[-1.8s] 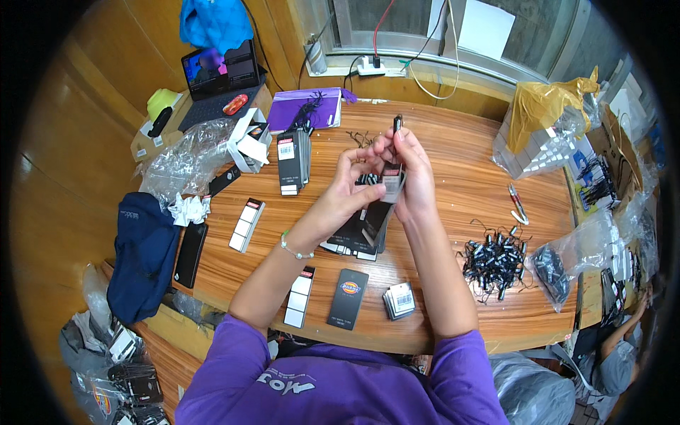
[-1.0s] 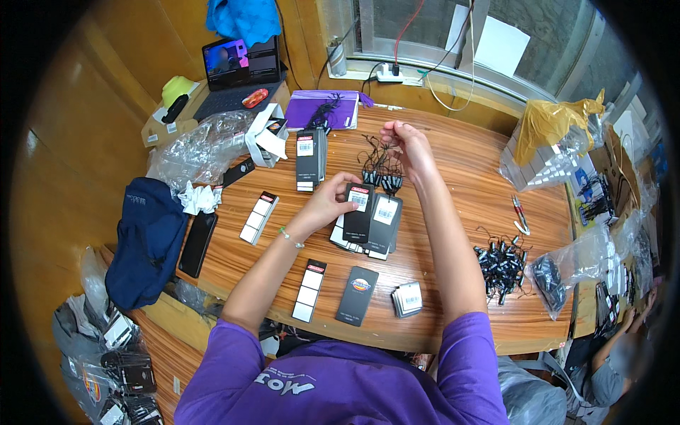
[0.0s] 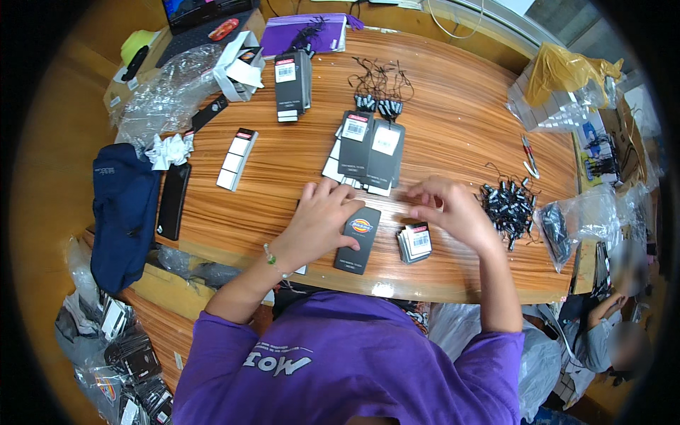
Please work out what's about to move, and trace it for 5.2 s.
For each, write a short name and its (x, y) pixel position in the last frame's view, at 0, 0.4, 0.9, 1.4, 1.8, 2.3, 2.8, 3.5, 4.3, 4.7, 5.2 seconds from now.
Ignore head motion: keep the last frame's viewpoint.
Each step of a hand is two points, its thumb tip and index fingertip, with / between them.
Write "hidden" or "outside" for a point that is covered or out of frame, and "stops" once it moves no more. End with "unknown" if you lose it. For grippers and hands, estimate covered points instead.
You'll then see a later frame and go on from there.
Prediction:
black logo hang tag: (357, 240) (354, 238) (374, 238) (372, 232) (415, 201) (447, 170) (417, 140) (409, 85) (406, 86) (405, 86) (400, 83)
small barcode tag: (418, 239) (427, 233) (380, 230) (378, 219) (422, 200) (462, 161) (432, 130) (414, 79) (412, 77) (411, 77) (407, 72)
black string with plastic seal: hidden hidden hidden (500, 200) (503, 171) (477, 121) (457, 98) (458, 127) (464, 112) (497, 102) (443, 100)
left hand: (355, 246)/(363, 205) (358, 237)/(360, 211) (364, 229)/(370, 202) (363, 217)/(369, 194) (406, 195)/(416, 188) (456, 154)/(462, 150) (427, 128)/(433, 123) (405, 83)/(407, 69) unknown
right hand: (411, 213)/(411, 196) (426, 232)/(425, 221) (437, 218)/(444, 204) (496, 198)/(502, 190) (508, 175)/(511, 168) (490, 128)/(480, 115) (494, 110)/(480, 82) (473, 68)/(463, 66) (505, 72)/(503, 72) (525, 73)/(514, 64) (467, 69)/(461, 58)

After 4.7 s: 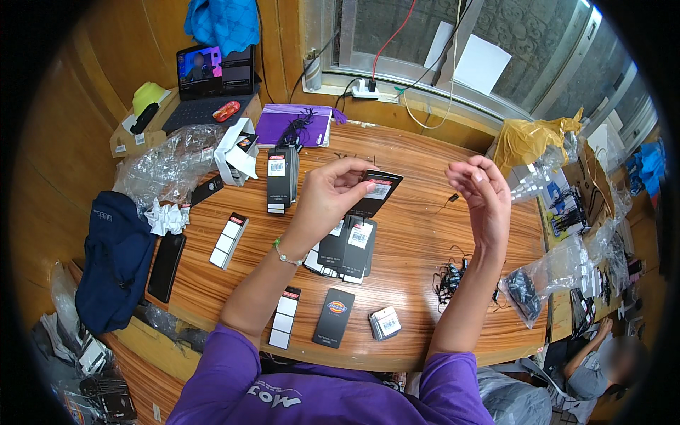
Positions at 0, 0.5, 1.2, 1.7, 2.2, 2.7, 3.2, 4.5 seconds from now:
black logo hang tag: (374, 193) (370, 192) (372, 198) (373, 199) (368, 197) (383, 179) (391, 190) (383, 196)
black string with plastic seal: (453, 198) (406, 202) hidden hidden (386, 217) (376, 232) (383, 237) hidden
left hand: (374, 186)/(373, 169) (370, 182)/(370, 167) (375, 189)/(376, 173) (377, 191)/(379, 179) (379, 197)/(381, 187) (368, 198)/(380, 187) (379, 203)/(383, 190) (379, 195)/(380, 181)
right hand: (477, 167)/(468, 160) (427, 173)/(422, 163) (393, 187)/(400, 179) (393, 186)/(401, 179) (392, 188)/(400, 179) (395, 189)/(412, 180) (397, 196)/(407, 193) (393, 192)/(405, 184)

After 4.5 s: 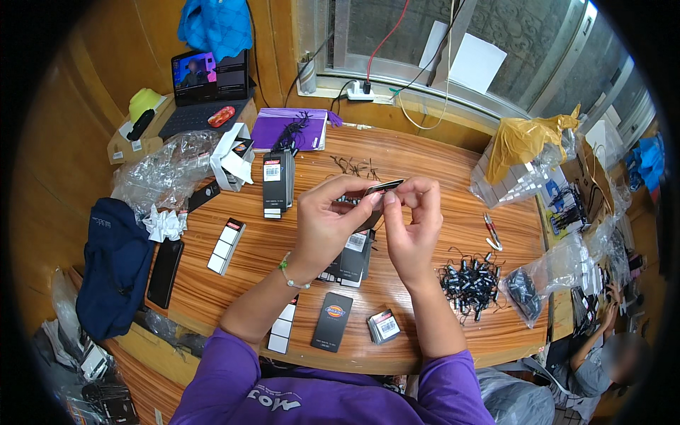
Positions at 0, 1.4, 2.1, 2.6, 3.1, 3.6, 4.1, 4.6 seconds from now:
black logo hang tag: (378, 200) (424, 239) (397, 251) (378, 259) (386, 243) (384, 238) (381, 234) (378, 230)
small barcode tag: (379, 193) hidden hidden (375, 252) hidden hidden hidden hidden
black string with plastic seal: hidden hidden (427, 231) (412, 226) (397, 222) (382, 217) (393, 211) (409, 219)
narrow tag with white squares: (283, 324) (283, 324) (283, 311) (367, 224) (371, 221) (349, 172) (387, 198) (381, 214)
left hand: (374, 199)/(375, 184) (333, 255)/(337, 221) (277, 298)/(279, 282) (357, 206)/(352, 195) (378, 205)/(374, 195) (368, 200)/(372, 190) (372, 205)/(375, 196) (385, 212)/(387, 201)
right hand: (389, 195)/(401, 188) (475, 176)/(476, 151) (463, 177)/(469, 156) (387, 201)/(391, 180) (393, 201)/(396, 176) (387, 188)/(381, 184) (456, 158)/(450, 158) (452, 163)/(447, 157)

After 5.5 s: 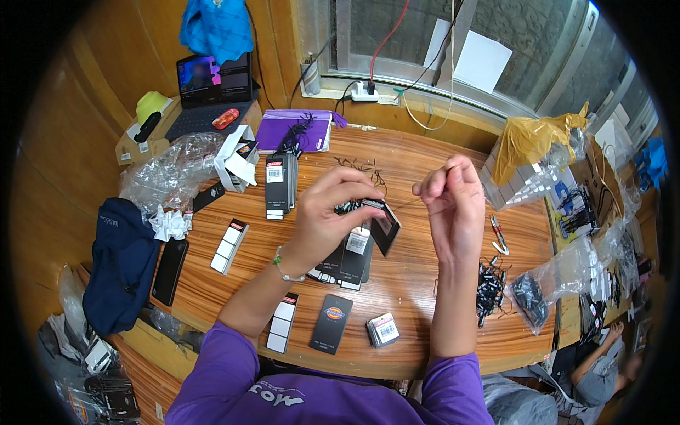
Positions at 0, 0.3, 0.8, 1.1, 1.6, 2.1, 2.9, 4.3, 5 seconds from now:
black logo hang tag: (385, 231) (364, 236) (378, 242) (364, 236) (371, 259) (359, 241) (329, 240) stops
small barcode tag: (384, 221) (380, 228) (374, 239) (363, 227) (361, 229) (360, 231) (332, 225) (332, 231) (332, 231)
black string with plastic seal: (372, 204) (363, 198) (368, 215) (366, 204) (365, 209) (369, 175) (367, 189) hidden hidden
narrow tag with white squares: (369, 226) (367, 229) hidden hidden hidden (345, 238) (313, 268) hidden hidden
left hand: (378, 211)/(378, 194) (371, 207)/(368, 187) (372, 225)/(373, 206) (373, 213)/(374, 198) (374, 218)/(373, 202) (354, 182)/(363, 147) (332, 224)/(334, 203) (266, 274)/(253, 242) (331, 327)/(334, 294)
right hand: (456, 168)/(447, 160) (396, 189)/(403, 180) (382, 207)/(389, 192) (388, 194)/(389, 183) (381, 204)/(379, 186) (374, 177)/(363, 207) (405, 145)/(390, 154) (445, 248)/(433, 228) (382, 293)/(380, 279)

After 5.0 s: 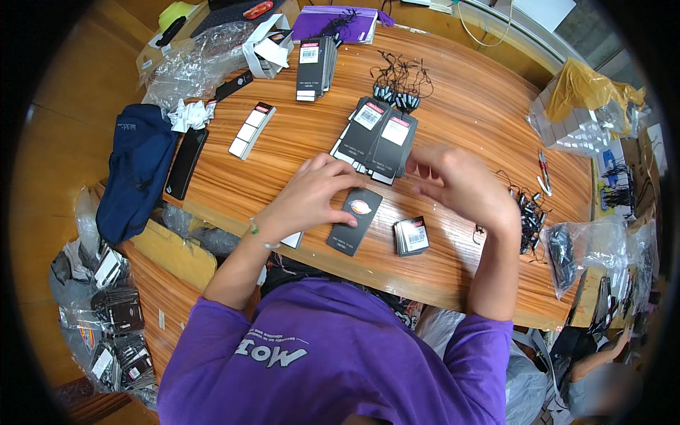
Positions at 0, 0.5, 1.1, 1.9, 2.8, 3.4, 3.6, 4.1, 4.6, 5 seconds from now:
black logo hang tag: (354, 221) (352, 229) (359, 226) (367, 220) (436, 236) (442, 227) (433, 215) (413, 153) (413, 144) (410, 139)
small barcode tag: (412, 235) (415, 231) (395, 224) (373, 208) (444, 226) (451, 218) (441, 205) (414, 142) (413, 133) (410, 130)
black string with plastic seal: hidden hidden hidden (498, 210) (509, 194) (473, 178) (474, 171) (457, 167) (436, 156) (432, 176)
left hand: (354, 225)/(363, 186) (352, 227)/(356, 195) (360, 216)/(362, 192) (365, 211)/(369, 184) (436, 225)/(449, 207) (449, 216)/(458, 198) (438, 205)/(446, 187) (409, 148)/(409, 121) (404, 144)/(401, 120) (406, 138)/(402, 114)
right hand: (420, 189)/(419, 173) (420, 234)/(417, 215) (400, 225)/(408, 197) (499, 214)/(503, 207) (512, 192)/(520, 167) (498, 147)/(500, 138) (530, 121)/(531, 109) (457, 124)/(460, 106) (438, 133)/(443, 125) (434, 131)/(438, 125)

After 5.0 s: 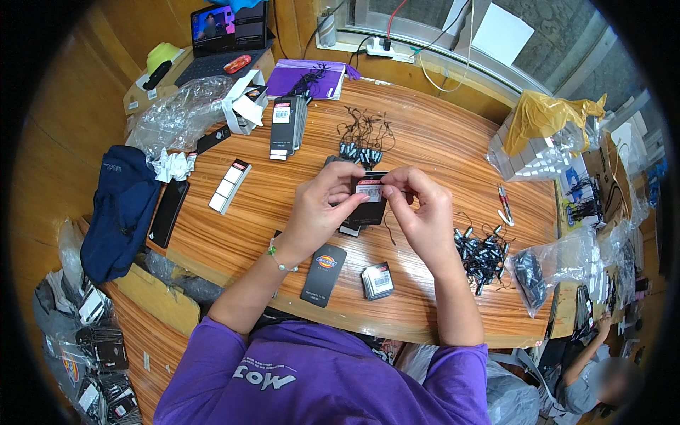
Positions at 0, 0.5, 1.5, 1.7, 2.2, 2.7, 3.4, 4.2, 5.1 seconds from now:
black logo hang tag: (368, 199) (365, 201) (381, 201) (372, 216) (400, 211) (419, 226) (410, 218) (399, 209) (399, 201)
small barcode tag: (368, 191) (369, 194) (375, 212) (377, 216) hidden hidden hidden hidden (399, 187)
black string with plastic seal: (389, 228) (391, 233) (405, 184) (406, 192) (419, 190) (404, 183) (405, 175) (431, 167) (408, 187)
narrow tag with white squares: (278, 257) (278, 257) (278, 257) (278, 257) (273, 264) (335, 216) (410, 197) (400, 172) (434, 193)
left hand: (366, 196)/(362, 175) (367, 200)/(364, 174) (372, 206)/(381, 198) (368, 216)/(370, 185) (280, 259)/(286, 228) (330, 200)/(326, 182) (387, 185)/(391, 172) (386, 187)/(394, 183) (386, 177)/(388, 173)
right hand: (389, 189)/(393, 183) (384, 190)/(390, 180) (447, 150)/(439, 152) (453, 158)/(447, 156) (431, 163)/(433, 155) (405, 188)/(409, 163) (412, 181)/(420, 155) (473, 146)/(465, 146) (482, 150)/(474, 146)

